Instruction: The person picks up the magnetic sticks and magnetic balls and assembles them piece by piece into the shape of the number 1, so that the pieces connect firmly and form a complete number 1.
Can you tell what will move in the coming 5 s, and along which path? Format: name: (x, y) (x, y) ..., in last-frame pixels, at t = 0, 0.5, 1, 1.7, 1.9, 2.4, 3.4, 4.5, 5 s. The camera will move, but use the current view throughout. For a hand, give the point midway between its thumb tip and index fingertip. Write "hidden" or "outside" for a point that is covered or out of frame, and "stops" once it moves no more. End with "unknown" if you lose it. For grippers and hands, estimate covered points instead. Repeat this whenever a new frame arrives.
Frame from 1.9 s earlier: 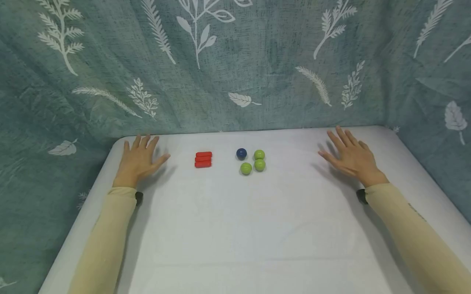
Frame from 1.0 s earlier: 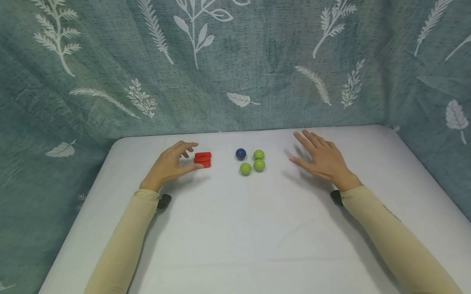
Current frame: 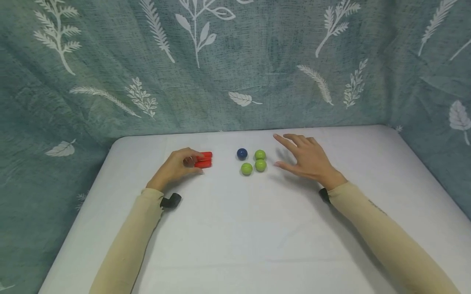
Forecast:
blue magnetic ball: (242, 154) (242, 154) (242, 154) (242, 154) (242, 154) (244, 154) (246, 153) (250, 148) (250, 145)
red magnetic stick: (203, 165) (204, 165) (203, 166) (204, 164) (204, 164) (204, 164) (210, 164) (226, 163) (230, 161)
left hand: (210, 164) (210, 166) (208, 167) (209, 165) (209, 165) (209, 165) (215, 165) (230, 165) (235, 163)
right hand: (280, 151) (270, 148) (257, 148) (248, 151) (246, 152) (248, 155) (251, 154) (256, 151) (256, 148)

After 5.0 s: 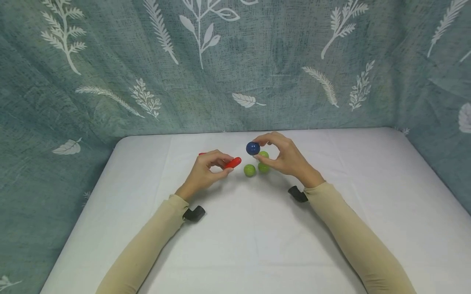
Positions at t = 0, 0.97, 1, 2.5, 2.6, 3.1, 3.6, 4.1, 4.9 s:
red magnetic stick: (233, 163) (247, 165) stops
left hand: (238, 165) (252, 168) stops

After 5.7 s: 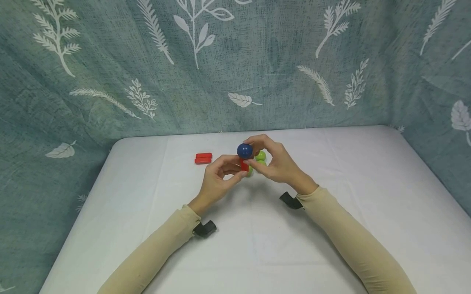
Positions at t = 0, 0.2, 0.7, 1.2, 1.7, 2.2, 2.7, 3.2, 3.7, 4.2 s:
blue magnetic ball: (244, 150) (246, 148) (246, 149) (248, 147) (248, 147) (249, 147) (251, 145) stops
left hand: (248, 166) (246, 166) (241, 164) (252, 166) (252, 170) (253, 170) (256, 177) (256, 176) (257, 171) (256, 172)
right hand: (251, 152) (253, 151) (252, 151) (255, 150) (255, 149) (255, 149) (257, 147) stops

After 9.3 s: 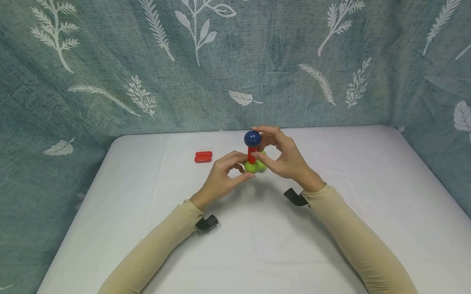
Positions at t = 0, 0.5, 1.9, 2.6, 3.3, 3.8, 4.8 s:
red magnetic stick: (203, 159) (203, 159) (203, 159) (205, 160) (208, 163) (234, 167) (245, 173)
left hand: (258, 167) (256, 167) (208, 154) (211, 155) (217, 159) (239, 163) unknown

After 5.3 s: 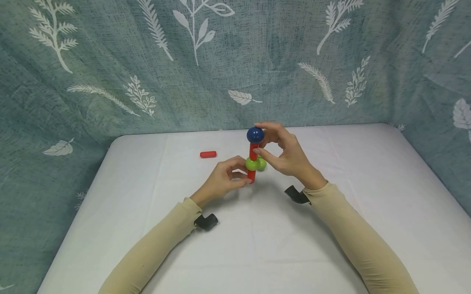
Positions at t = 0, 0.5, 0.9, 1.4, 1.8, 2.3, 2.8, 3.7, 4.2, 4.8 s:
left hand: (257, 174) (257, 174) (257, 174) (257, 175) (256, 175) (255, 168) (256, 167) (257, 167) (255, 168) (253, 163)

